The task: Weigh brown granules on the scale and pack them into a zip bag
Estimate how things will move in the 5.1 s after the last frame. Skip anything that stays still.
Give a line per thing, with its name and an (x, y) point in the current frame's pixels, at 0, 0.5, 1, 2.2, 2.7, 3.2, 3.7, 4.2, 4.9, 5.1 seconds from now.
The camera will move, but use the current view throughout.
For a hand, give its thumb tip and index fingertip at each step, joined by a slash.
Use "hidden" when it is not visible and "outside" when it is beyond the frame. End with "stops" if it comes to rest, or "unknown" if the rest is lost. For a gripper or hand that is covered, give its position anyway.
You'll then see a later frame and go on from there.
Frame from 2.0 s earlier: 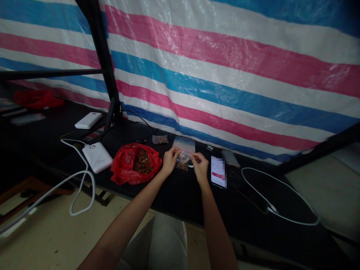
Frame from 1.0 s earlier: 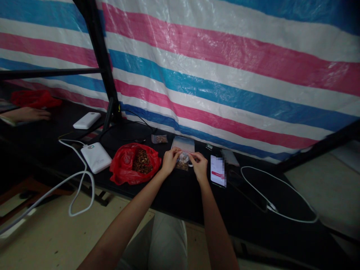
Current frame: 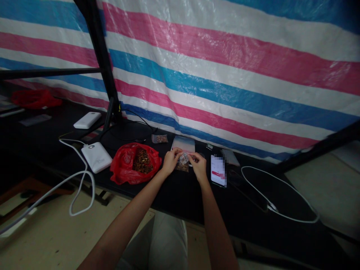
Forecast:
small zip bag of brown granules: (183, 161) (182, 163) (184, 161) (184, 161) (184, 162) (184, 160) (183, 160) (177, 139) (158, 134) (158, 134)
left hand: (182, 153)/(183, 153) (181, 153)/(183, 154) (184, 153)/(184, 154) (184, 153)/(184, 154) (184, 154)/(185, 154) (183, 152)/(183, 153) (182, 151)/(181, 153) (173, 151)/(173, 154) (178, 149)/(178, 149) (180, 150)/(181, 152)
right hand: (188, 155)/(188, 156) (187, 156)/(187, 157) (189, 155)/(188, 156) (189, 155)/(188, 156) (188, 156)/(188, 156) (190, 154)/(189, 154) (190, 154)/(190, 155) (183, 135)/(182, 136) (222, 143)/(220, 145) (231, 161)/(228, 155)

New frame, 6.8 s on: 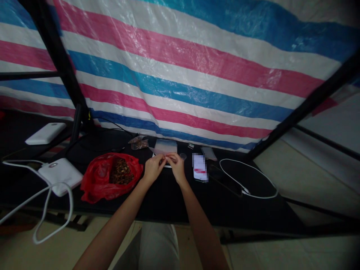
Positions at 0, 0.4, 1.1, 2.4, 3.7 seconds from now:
left hand: (166, 159)/(164, 161) (166, 160)/(167, 161) (165, 160)/(167, 160) (165, 160)/(165, 160) (171, 163)/(168, 151)

